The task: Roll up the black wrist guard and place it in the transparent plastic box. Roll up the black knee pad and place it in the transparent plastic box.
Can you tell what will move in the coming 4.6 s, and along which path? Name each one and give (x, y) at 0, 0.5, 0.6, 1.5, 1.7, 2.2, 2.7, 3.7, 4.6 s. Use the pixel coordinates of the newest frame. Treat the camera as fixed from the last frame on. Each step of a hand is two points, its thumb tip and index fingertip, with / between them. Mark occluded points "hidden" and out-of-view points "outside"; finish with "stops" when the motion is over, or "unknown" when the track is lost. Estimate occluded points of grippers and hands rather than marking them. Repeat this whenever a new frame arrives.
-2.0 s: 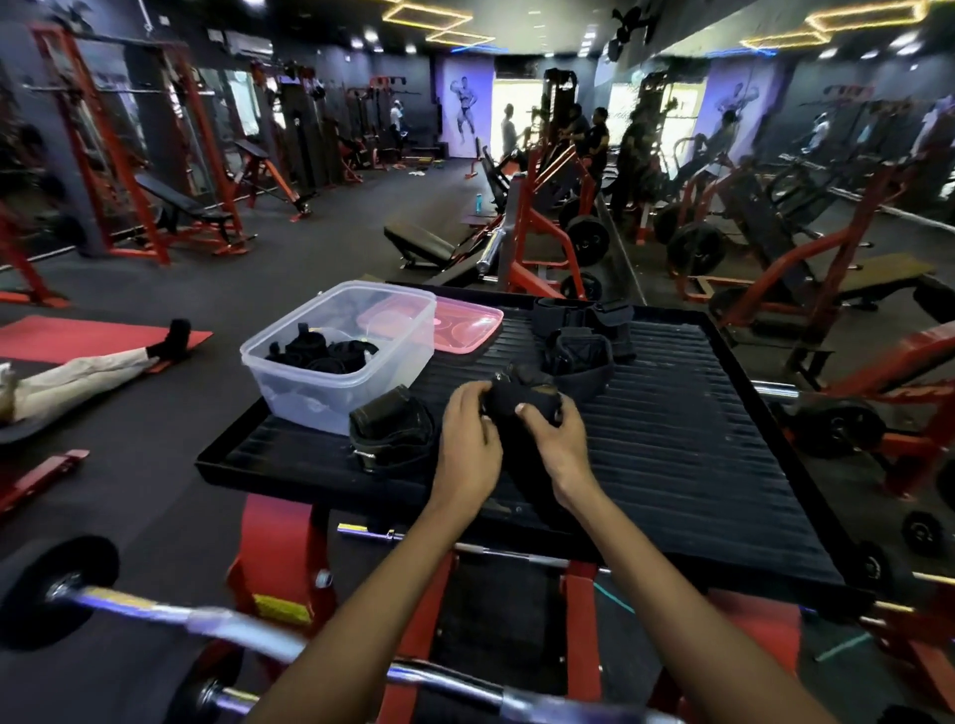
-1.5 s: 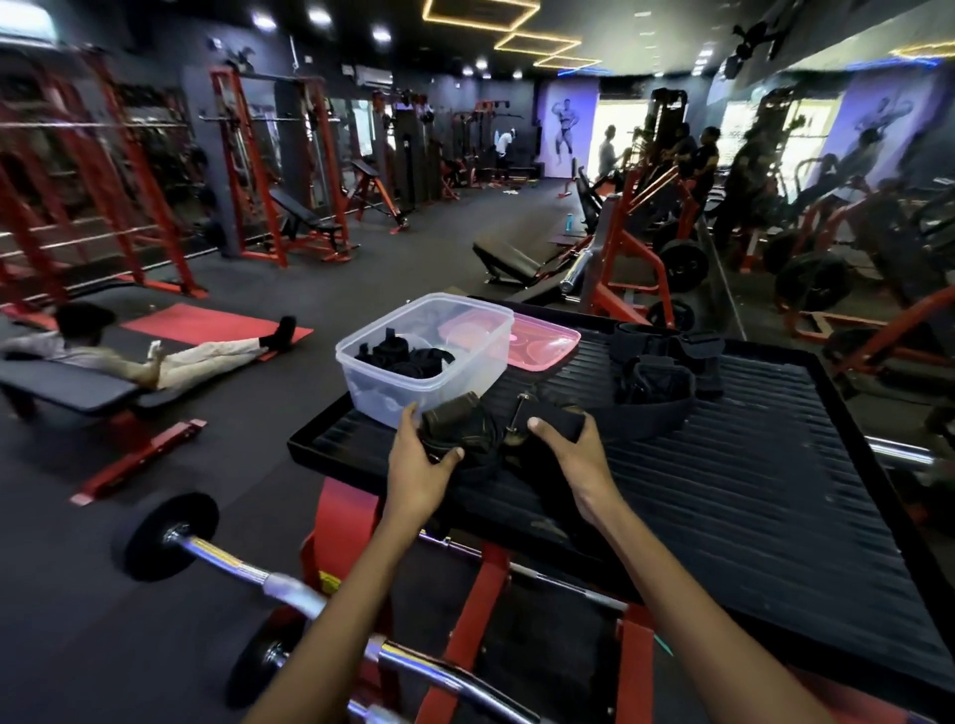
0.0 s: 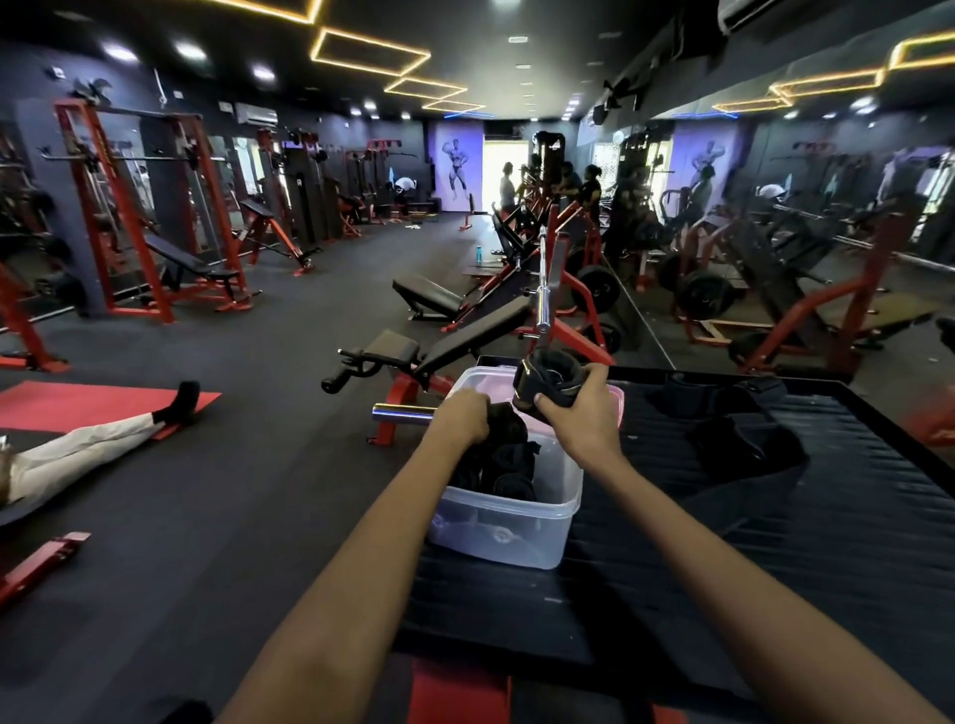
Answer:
black wrist guard with metal buckle: (500, 425) (488, 431) (491, 433) (488, 438) (486, 445) (488, 434) stops
black wrist guard with metal buckle: (548, 384) (540, 416) (545, 428) (550, 441) (550, 446) (547, 448) (562, 445) (552, 435) (552, 435)
black padded wrap with logo strap: (745, 460) (745, 460) (745, 460) (745, 460) (745, 460) (745, 460) (745, 460) (748, 446) (712, 540)
left hand: (480, 422)/(480, 408) (475, 427)/(484, 412) (483, 421)/(483, 417) (500, 429)/(495, 423) (501, 428)/(494, 425) (503, 425)/(491, 405) (595, 430)/(611, 426) (708, 538)/(690, 506) (720, 525)/(701, 489)
right hand: (538, 398)/(572, 378) (519, 427)/(547, 399) (517, 423)/(542, 422) (524, 449)/(527, 405) (530, 446)/(529, 417) (521, 422)/(541, 391) (639, 423)/(629, 423) (732, 448)/(735, 409) (753, 540)/(720, 509)

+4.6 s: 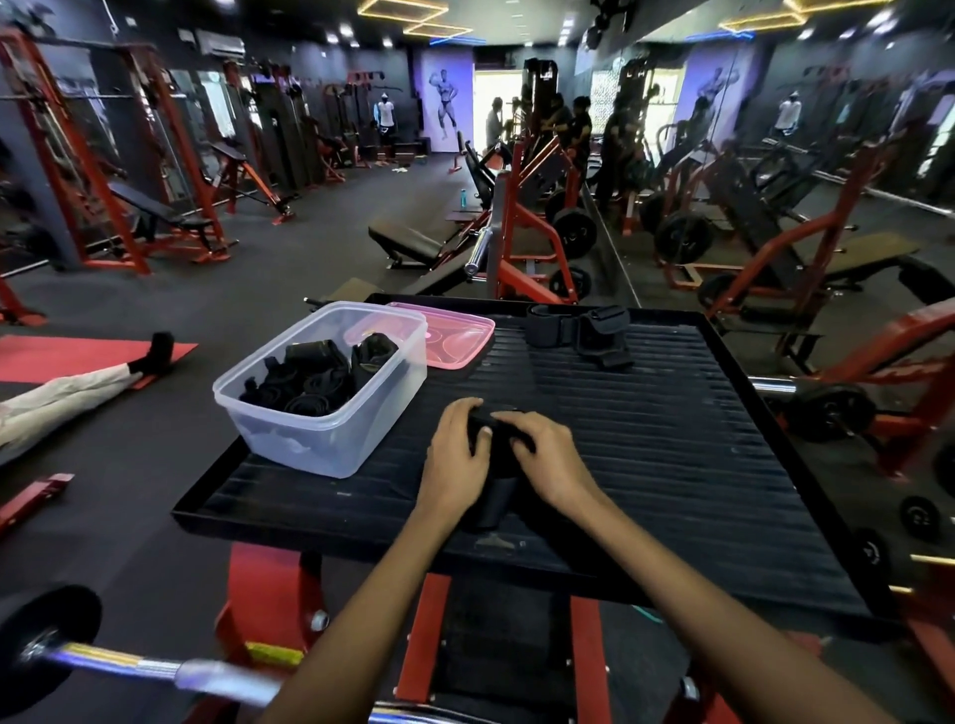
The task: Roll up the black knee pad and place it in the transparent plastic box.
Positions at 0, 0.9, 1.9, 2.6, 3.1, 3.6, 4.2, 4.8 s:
black padded wrap with logo strap: (498, 445) (495, 449) (497, 456) (496, 449) (484, 463) (510, 449) (503, 423) (511, 447)
black padded wrap with logo strap: (580, 330) (590, 331) (649, 440) (628, 465) stops
left hand: (484, 428)/(479, 400) (477, 423)/(477, 399) (473, 421)/(479, 401) (447, 461)/(441, 468) (443, 510)/(449, 487) (500, 525)/(499, 422) (466, 422)/(474, 405) (480, 441)/(486, 435)
right hand: (516, 442)/(493, 416) (536, 347)/(545, 318) (608, 466)/(611, 473) (499, 493)/(498, 462) (473, 458)/(486, 418) (528, 425)/(531, 417) (515, 395)/(513, 387) (520, 435)/(517, 439)

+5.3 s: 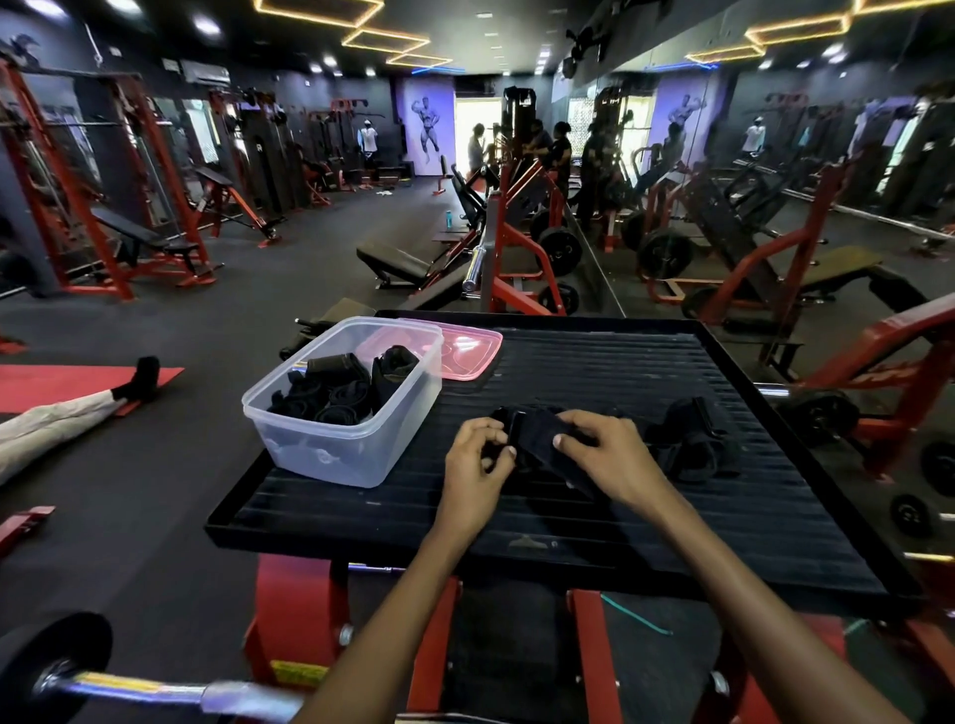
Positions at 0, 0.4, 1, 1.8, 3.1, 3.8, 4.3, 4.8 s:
black padded wrap with logo strap: (533, 445) (527, 442) (523, 441) (485, 404) (471, 419) (457, 417) (469, 404) (466, 400)
left hand: (509, 448)/(511, 442) (522, 449)/(521, 438) (531, 477)/(510, 403) (450, 365)/(468, 385) (446, 381)/(483, 401) (423, 403)/(455, 406) (460, 390)/(471, 380) (454, 385)/(466, 383)
right hand: (556, 436)/(541, 426) (530, 435)/(533, 405) (521, 410)/(508, 398) (584, 286)/(577, 279) (496, 444)/(489, 440) (486, 396)/(478, 403) (500, 378)/(480, 410) (470, 402)/(471, 387)

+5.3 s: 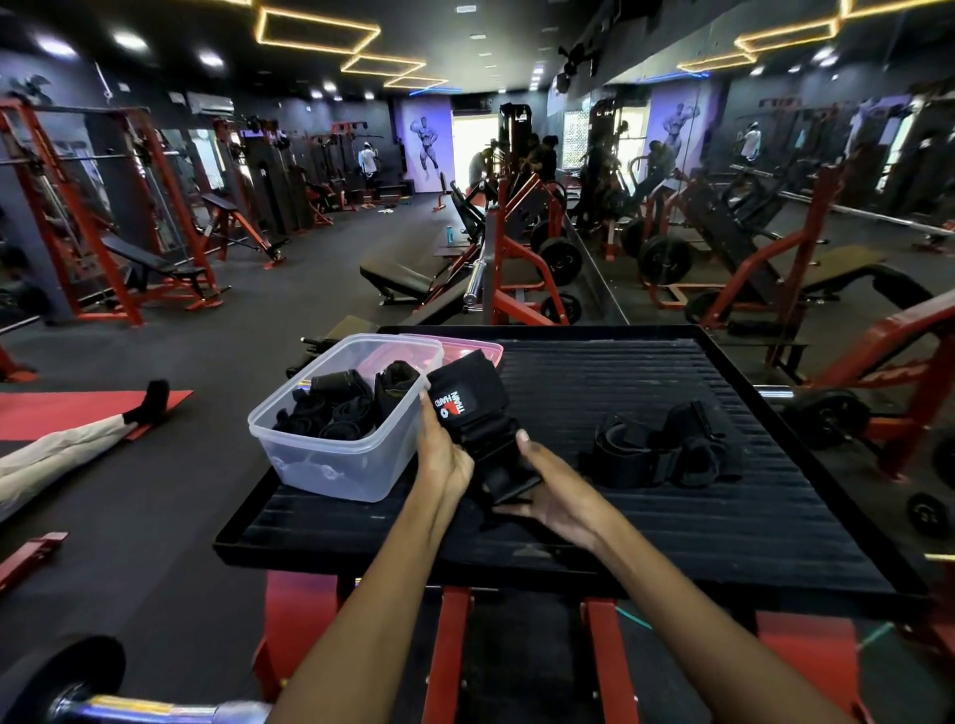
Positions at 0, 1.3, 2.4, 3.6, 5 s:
black padded wrap with logo strap: (480, 421) (517, 447) (490, 475) (495, 476) (427, 485)
left hand: (429, 388)/(458, 384) (509, 464)/(510, 415) (490, 446)/(487, 428) (478, 441)/(475, 433) (518, 437)/(497, 398)
right hand: (512, 435)/(498, 447) (509, 459)/(527, 426) (498, 481)/(494, 462) (503, 476)/(511, 444) (541, 443)/(540, 410)

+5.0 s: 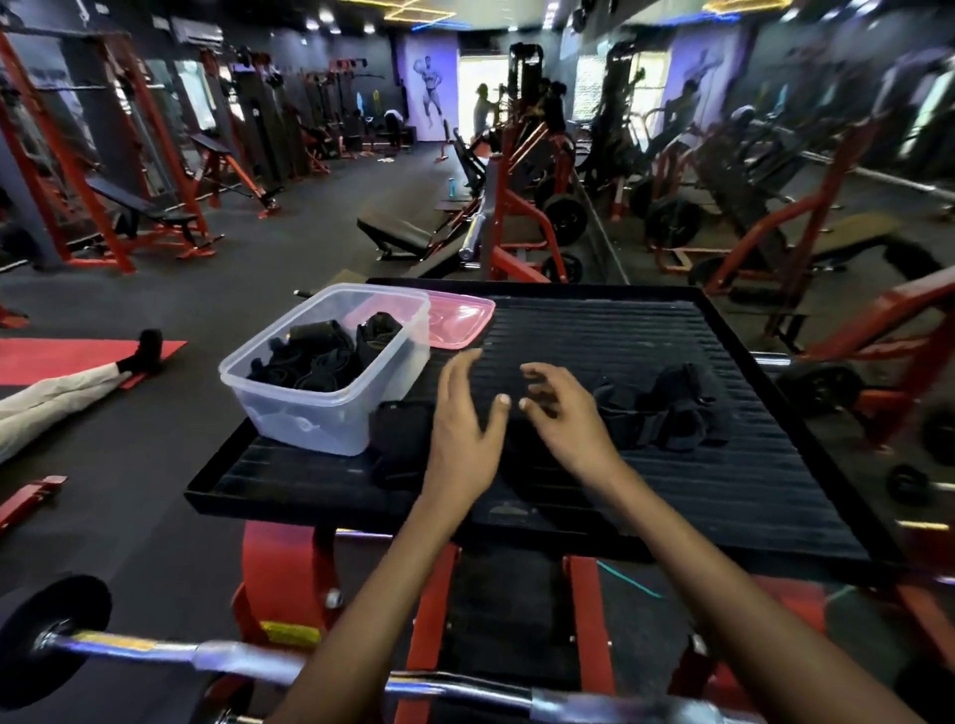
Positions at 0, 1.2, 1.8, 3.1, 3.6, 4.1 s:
black padded wrap with logo strap: (661, 412) (650, 440) (622, 428) (611, 396) (617, 412) (621, 394)
left hand: (498, 394)/(478, 353) (630, 486)/(603, 433) (544, 411)/(525, 389) (624, 426)/(596, 361) (624, 412)/(616, 408) (589, 385)/(598, 375)
right hand: (523, 401)/(524, 367) (684, 372)/(700, 395) (711, 403)/(720, 411) (674, 389)/(680, 387) (676, 367)/(690, 361) (671, 403)/(659, 348)

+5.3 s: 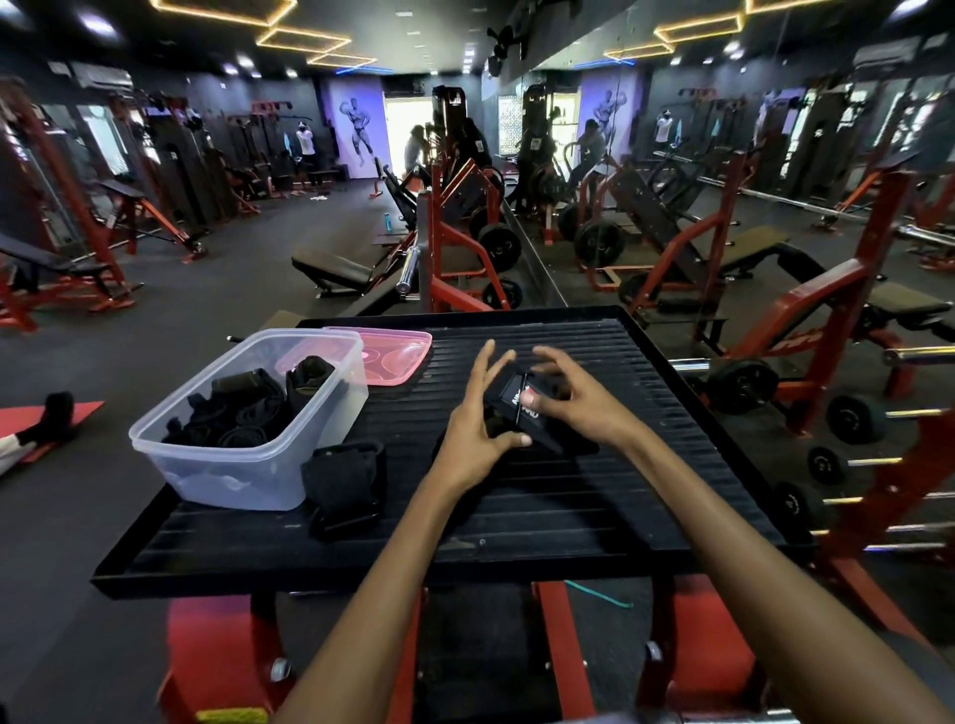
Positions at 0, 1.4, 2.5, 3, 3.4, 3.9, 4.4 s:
black padded wrap with logo strap: (522, 411) (502, 423) (498, 412) (501, 417) (507, 417) (507, 400) (492, 399)
left hand: (536, 452)/(492, 346) (491, 387)/(495, 380) (458, 368)/(471, 375) (478, 368)/(489, 362) (500, 379)/(466, 347) (481, 384)/(491, 383) (465, 400)/(474, 362)
right hand: (521, 400)/(519, 371) (552, 346)/(557, 346) (521, 331)/(497, 334) (503, 368)/(485, 343) (484, 353)/(487, 363) (543, 265)/(546, 256) (570, 391)/(561, 375)

